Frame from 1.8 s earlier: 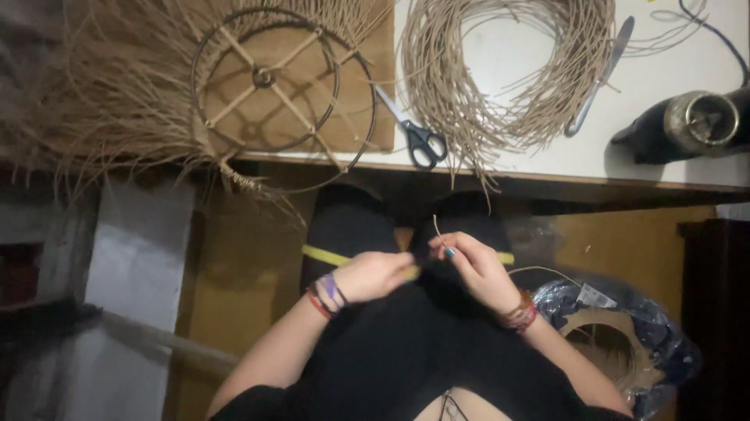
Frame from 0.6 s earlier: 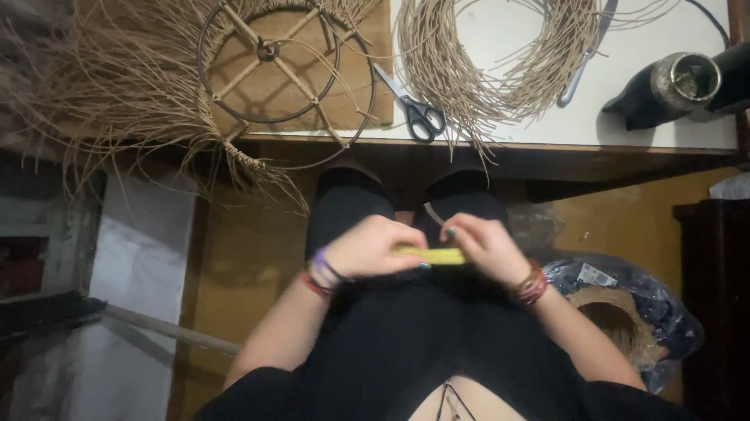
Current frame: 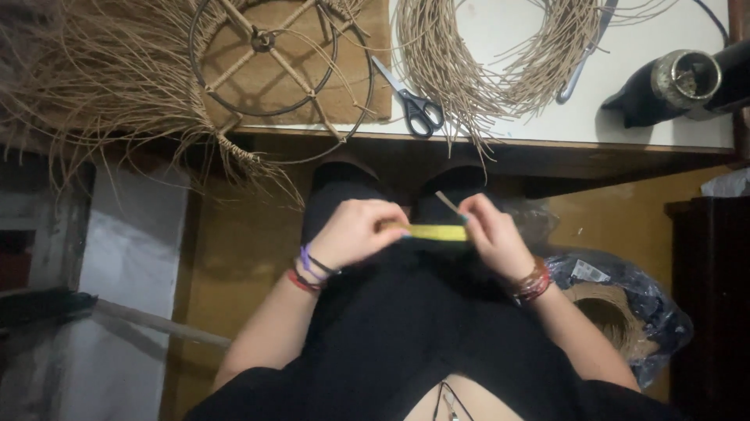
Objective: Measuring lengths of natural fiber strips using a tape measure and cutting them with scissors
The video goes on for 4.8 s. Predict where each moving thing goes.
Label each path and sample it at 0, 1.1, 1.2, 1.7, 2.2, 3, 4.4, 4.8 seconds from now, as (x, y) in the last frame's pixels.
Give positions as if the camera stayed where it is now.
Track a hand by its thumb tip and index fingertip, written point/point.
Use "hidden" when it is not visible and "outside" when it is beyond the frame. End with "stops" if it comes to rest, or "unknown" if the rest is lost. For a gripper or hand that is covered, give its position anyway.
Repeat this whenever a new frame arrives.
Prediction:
yellow tape measure: (431, 233) (411, 203) (402, 201) (383, 225) (418, 228) (438, 255) (452, 271) (451, 268)
tan fiber strands: (451, 206) (411, 195) (403, 193) (375, 229) (420, 216) (444, 240) (475, 256) (473, 252)
left hand: (403, 233)/(406, 227) (372, 170)/(377, 168) (350, 163)/(355, 161) (322, 186)/(306, 158) (381, 215)/(383, 215) (438, 242)/(438, 242) (450, 253)/(448, 255) (450, 250)/(449, 252)
right hand: (468, 219)/(462, 214) (448, 220)/(443, 216) (456, 224)/(450, 222) (434, 232)/(431, 233) (464, 228)/(458, 227) (448, 244)/(445, 245) (504, 260)/(499, 257) (499, 259)/(491, 254)

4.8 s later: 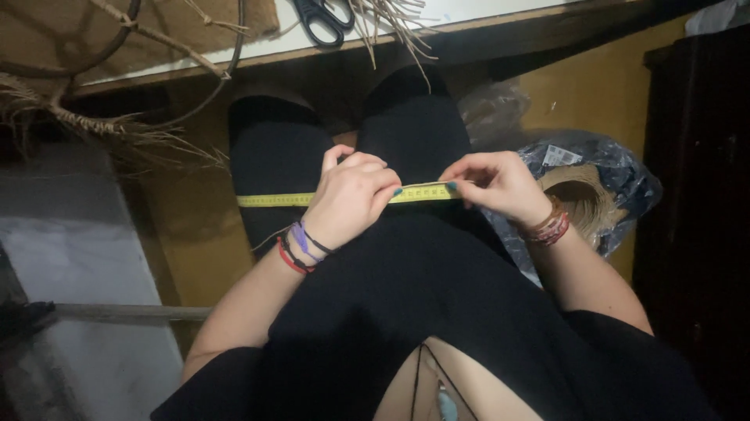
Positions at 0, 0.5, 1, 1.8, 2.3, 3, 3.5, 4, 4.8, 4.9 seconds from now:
yellow tape measure: (410, 194) (409, 193) (332, 197) (346, 188) stops
black-handled scissors: (312, 8) (312, 8) (312, 8) (312, 8) (313, 4) (394, 164) (389, 169) (358, 114) (290, 11) (290, 11)
tan fiber strands: (422, 184) (422, 182) (449, 177) (370, 146) (291, 135) (383, 147) (377, 154) (321, 134) (316, 114) (324, 119)
left hand: (396, 187)/(395, 189) (400, 187)/(400, 188) (442, 181)/(442, 183) (353, 154)/(361, 161) (266, 143)/(279, 157) (370, 152)/(375, 164) (372, 167)/(381, 186) (314, 145)/(323, 162) (320, 117)/(333, 117) (330, 120)/(342, 118)
right hand: (452, 187)/(443, 182) (437, 184)/(438, 180) (449, 179)/(454, 179) (396, 101)/(382, 89) (343, 30)/(354, 13) (396, 209)/(391, 179) (394, 207)/(390, 192) (369, 156)/(365, 114) (371, 135)/(352, 144) (361, 151)/(347, 151)

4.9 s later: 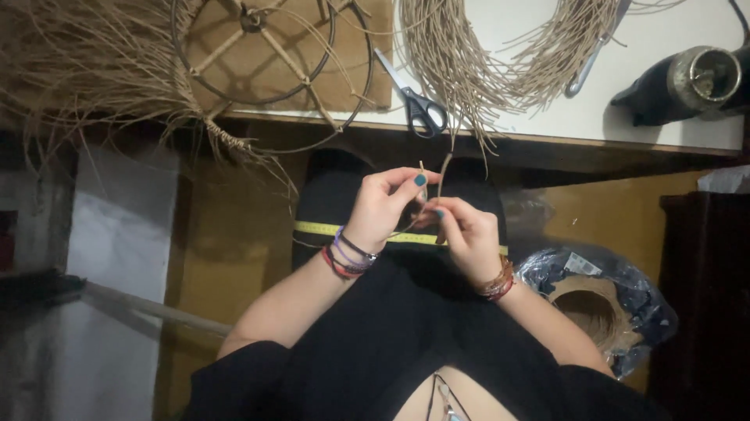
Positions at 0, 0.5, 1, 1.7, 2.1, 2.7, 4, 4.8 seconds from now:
black-handled scissors: (412, 99) (412, 99) (412, 99) (412, 99) (412, 99) (412, 99) (410, 94) (462, 230)
tan fiber strands: (422, 175) (436, 206) (404, 178) (436, 231) (408, 218) (435, 232) (393, 177) (431, 204)
left hand: (427, 177)/(435, 179) (435, 200)/(439, 198) (339, 150)/(343, 140) (436, 232)/(428, 234) (325, 211)/(324, 220) (439, 248)/(441, 195) (374, 184)/(379, 195) (417, 208)/(420, 210)
right hand: (440, 207)/(428, 204) (436, 228)/(426, 232) (469, 213)/(460, 217) (440, 229)/(437, 237) (491, 227)/(489, 233) (438, 233)/(439, 235) (427, 124)/(430, 102) (463, 269)/(451, 251)

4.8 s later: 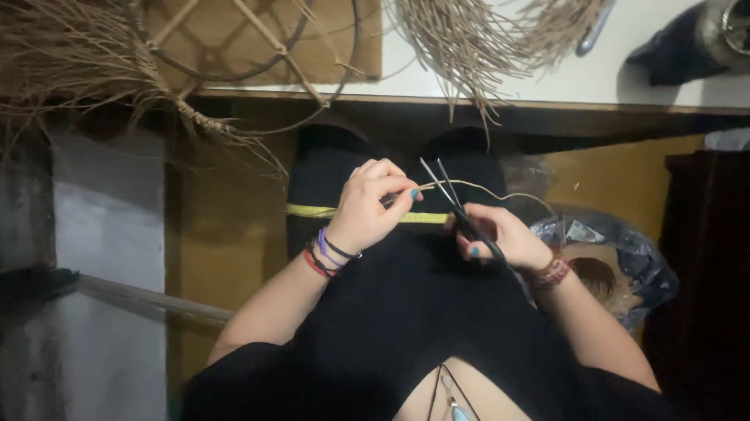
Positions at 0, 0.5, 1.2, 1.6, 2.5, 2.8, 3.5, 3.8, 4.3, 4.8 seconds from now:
black-handled scissors: (461, 214) (460, 214) (406, 59) (410, 65) stops
tan fiber strands: (427, 186) (440, 208) (399, 182) (387, 134) (413, 171) (383, 177) (434, 209) (408, 188) (408, 197) (419, 174)
left hand: (412, 191)/(415, 193) (437, 210)/(443, 227) (385, 185)/(397, 199) (385, 143)/(404, 141) (362, 116)/(368, 113) (239, 119)/(246, 117) (410, 221)/(415, 213) (309, 189)/(316, 187) (337, 194)/(343, 164) (405, 183)/(406, 189)
right hand: (462, 254)/(450, 233) (456, 251)/(444, 233) (422, 87)/(421, 76) (439, 171)/(426, 175) (441, 186)/(433, 201) (486, 197)/(487, 208) (457, 208)/(445, 199) (505, 191)/(489, 183) (473, 195)/(462, 185) (433, 140)/(437, 137)

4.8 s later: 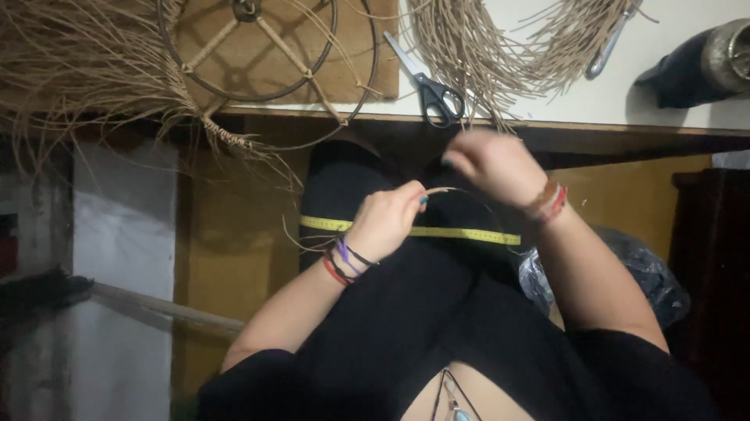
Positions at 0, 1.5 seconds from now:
tan fiber strands: (434, 191) (410, 203)
left hand: (421, 199)/(421, 205) (390, 209)/(393, 217)

